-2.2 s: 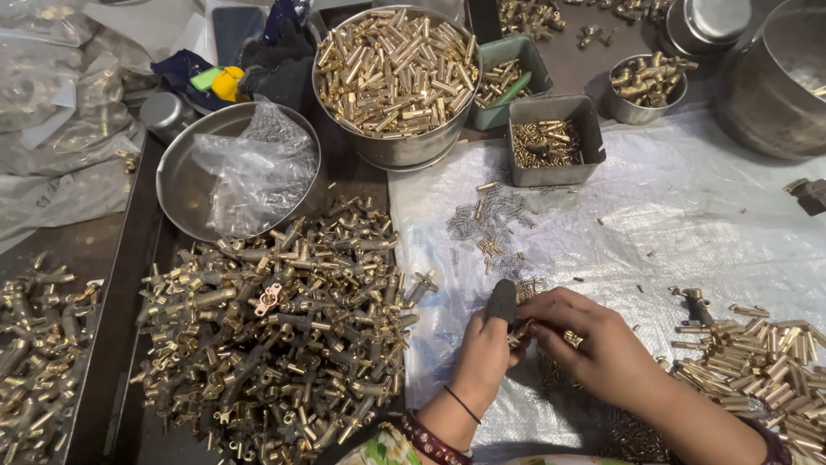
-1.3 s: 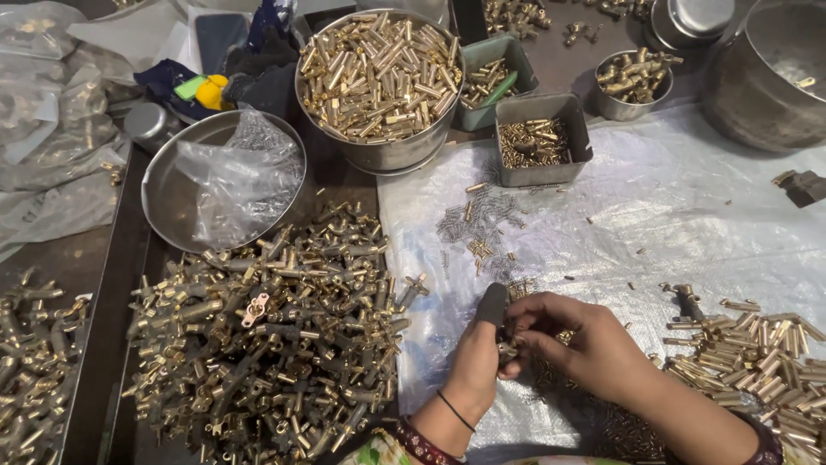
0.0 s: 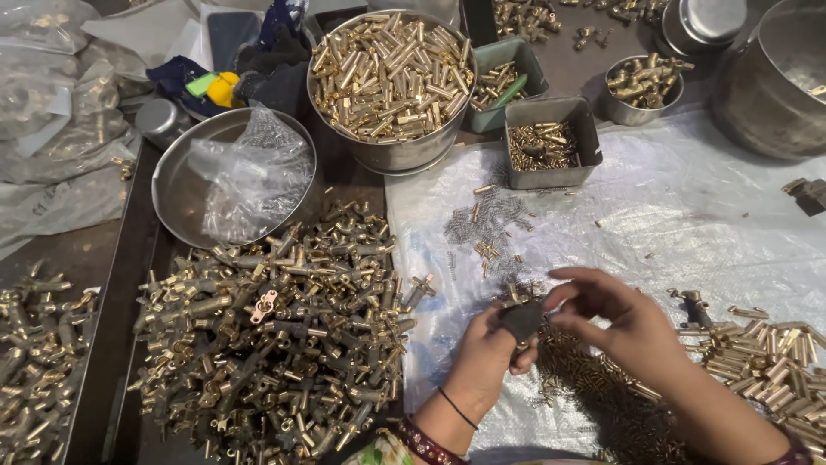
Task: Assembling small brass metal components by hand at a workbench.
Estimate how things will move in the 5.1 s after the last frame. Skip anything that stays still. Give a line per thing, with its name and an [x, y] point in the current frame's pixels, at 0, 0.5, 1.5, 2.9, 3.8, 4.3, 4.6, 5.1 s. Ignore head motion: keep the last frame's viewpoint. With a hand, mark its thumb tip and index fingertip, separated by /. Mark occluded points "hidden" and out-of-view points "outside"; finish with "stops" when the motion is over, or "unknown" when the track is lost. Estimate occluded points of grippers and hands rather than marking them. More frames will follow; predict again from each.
brass valve body: [519, 323] [518, 329] [490, 319] [493, 311] [369, 312] hidden hidden hidden
brass valve body: [694, 307] [694, 307] [694, 307] [694, 307] [670, 302] [669, 306] [589, 310] [563, 330]
left hand: [526, 320]/[534, 314] [521, 310]/[538, 315] [482, 293]/[500, 299] [501, 311]/[505, 303] [377, 342]/[373, 298] [512, 361]/[501, 282] [551, 368]/[561, 344] [551, 343]/[553, 309]
right hand: [559, 333]/[549, 279] [547, 336]/[539, 296] [661, 301]/[647, 282] [517, 356]/[514, 331] [689, 312]/[695, 293] [668, 314]/[661, 298] [585, 310]/[581, 288] [587, 335]/[578, 314]

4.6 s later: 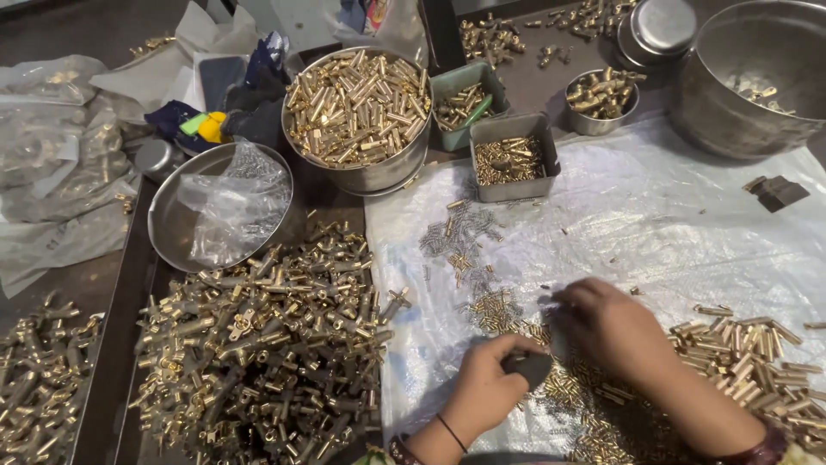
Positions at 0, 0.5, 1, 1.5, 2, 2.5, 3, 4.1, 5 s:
brass valve body: [555, 316] [524, 336] [527, 341] [513, 343] [543, 366] [536, 371] [530, 386] [493, 366] [208, 333]
left hand: [531, 376]/[540, 351] [524, 350]/[526, 316] [532, 368]/[543, 341] [527, 368]/[536, 342] [545, 395]/[555, 368] [542, 393]/[549, 376] [542, 379]/[553, 384] [494, 331]/[516, 349] [251, 305]/[216, 293]
right hand: [560, 317]/[556, 296] [559, 341]/[550, 321] [554, 350]/[550, 336] [666, 342]/[655, 315] [630, 317]/[626, 291] [563, 355]/[554, 343] [559, 364]/[543, 351] [522, 367]/[517, 352] [550, 365]/[550, 352]

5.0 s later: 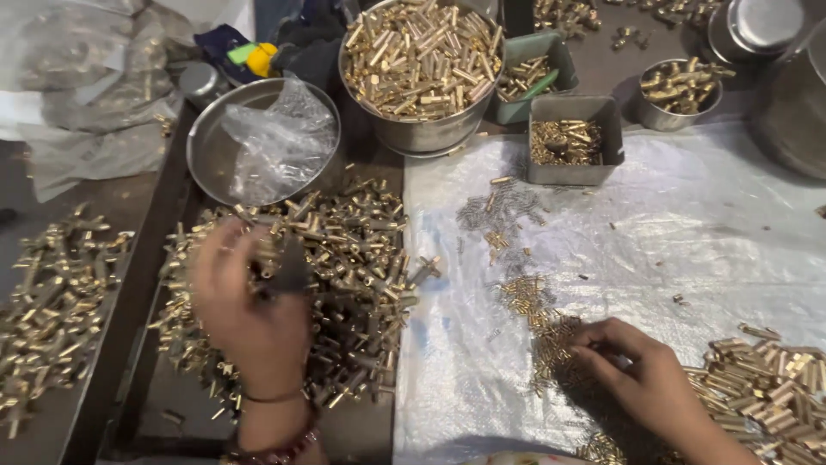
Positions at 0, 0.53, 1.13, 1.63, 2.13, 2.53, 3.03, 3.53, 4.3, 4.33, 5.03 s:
large steel pot: [792, 97] outside [817, 159] [825, 136] outside outside outside outside outside outside outside
brass valve body: hidden hidden hidden [581, 314] [581, 314] [581, 314] [568, 290] [557, 269] [541, 303] [537, 305] [588, 327]
batch of dark brass valve bodies: hidden hidden [737, 229] [728, 247] [728, 247] [728, 247] [646, 236] [652, 247] [660, 254] stops
left hand: [293, 247]/[261, 229] [504, 311]/[493, 263] [503, 306]/[498, 263] [502, 298]/[493, 268] [500, 303]/[492, 268] [531, 328]/[546, 287] [564, 317]/[591, 293] [565, 282]/[575, 256] [542, 314]/[555, 293] [540, 316]/[553, 295] [564, 342]/[581, 309]
right hand: [579, 358]/[580, 346] [777, 174]/outside [760, 403]/[784, 363] unknown

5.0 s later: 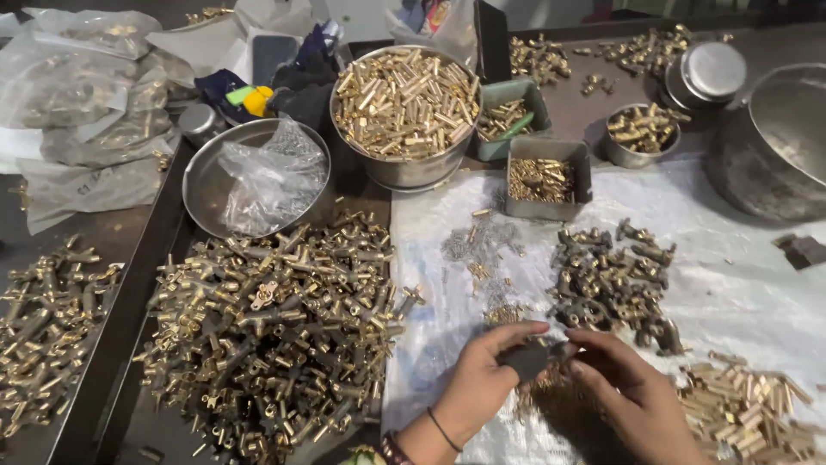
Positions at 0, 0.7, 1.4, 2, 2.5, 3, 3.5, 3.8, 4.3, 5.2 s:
brass valve body: [552, 346] [555, 361] [514, 350] [544, 381] [543, 381] [526, 359] [538, 386] [540, 390] [548, 401] [539, 388]
left hand: [531, 363]/[547, 330] [580, 374]/[590, 348] [542, 360]/[539, 347] [557, 398]/[571, 372] [557, 400]/[573, 377] [552, 383]/[571, 370] [549, 398]/[556, 377] [552, 401]/[560, 377] [568, 416]/[574, 394] [559, 402]/[555, 380]
right hand: [580, 367]/[576, 333] [661, 391]/[649, 349] [570, 388]/[561, 351] [597, 385]/[593, 366] [600, 385]/[592, 371] [603, 377]/[599, 363] [573, 386]/[573, 369] [567, 384]/[567, 372] [570, 395]/[570, 378] [554, 405]/[554, 387]

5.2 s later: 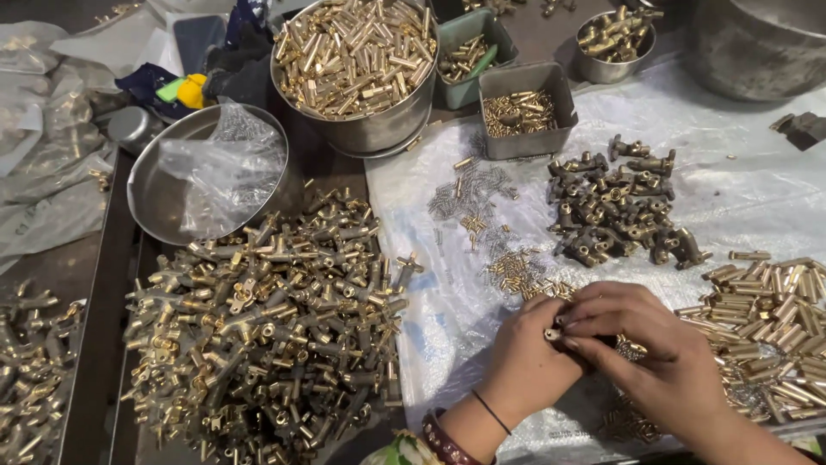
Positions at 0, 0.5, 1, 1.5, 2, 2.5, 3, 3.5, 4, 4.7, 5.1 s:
brass valve body: [558, 332] [555, 310] [565, 328] [568, 332] [538, 326] [538, 325] [549, 334] [530, 323] [542, 323] [553, 323] [547, 315]
left hand: [582, 344]/[572, 323] [588, 329]/[578, 304] [582, 343]/[588, 324] [590, 351]/[592, 337] [542, 288]/[563, 313] [527, 277]/[555, 319] [539, 294]/[557, 320] [512, 273]/[554, 316] [522, 274]/[566, 311] [530, 277]/[562, 296] [528, 272]/[567, 297]
right hand: [576, 347]/[573, 328] [777, 237]/[775, 233] [681, 254]/[671, 241] [609, 328]/[597, 305] [590, 311]/[586, 288] [589, 299]/[580, 279] [568, 333]/[568, 312] [729, 277]/[734, 259] [624, 327]/[616, 310] [593, 307]/[578, 290] [573, 328]/[561, 300]

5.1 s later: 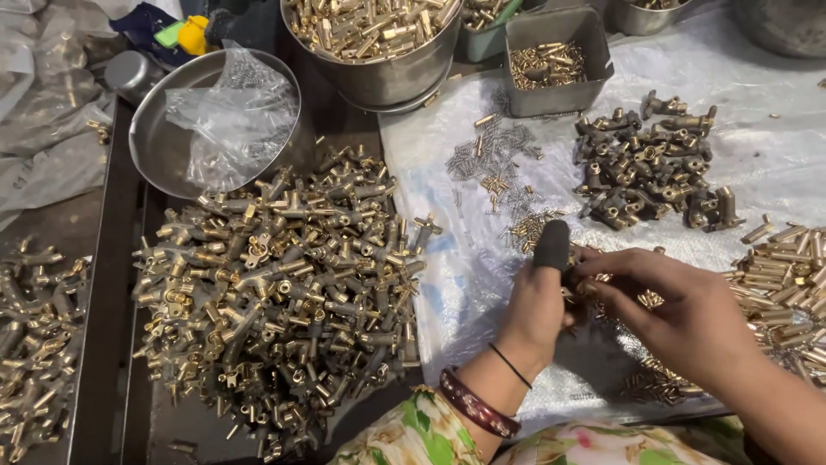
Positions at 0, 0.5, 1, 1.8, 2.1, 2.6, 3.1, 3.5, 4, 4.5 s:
brass valve body: [572, 278] [527, 248] [549, 273] [555, 275] [558, 276] [561, 275] [558, 276] [559, 272] [560, 267] [580, 304]
left hand: [553, 233]/[593, 260] [551, 251]/[552, 240] [548, 249]/[562, 258] [549, 250]/[564, 249] [553, 246]/[563, 247] [558, 244]/[568, 250] [548, 247]/[557, 247] [545, 244]/[558, 247] [566, 254]/[571, 243] [586, 252]/[605, 279]
right hand: [599, 290]/[587, 262] [681, 248]/[673, 228] [628, 272]/[609, 250] [624, 270]/[610, 252] [619, 276]/[603, 259] [642, 261]/[638, 255] [596, 287]/[589, 268] [582, 292]/[585, 273] [589, 293]/[591, 275] [684, 257]/[695, 235]

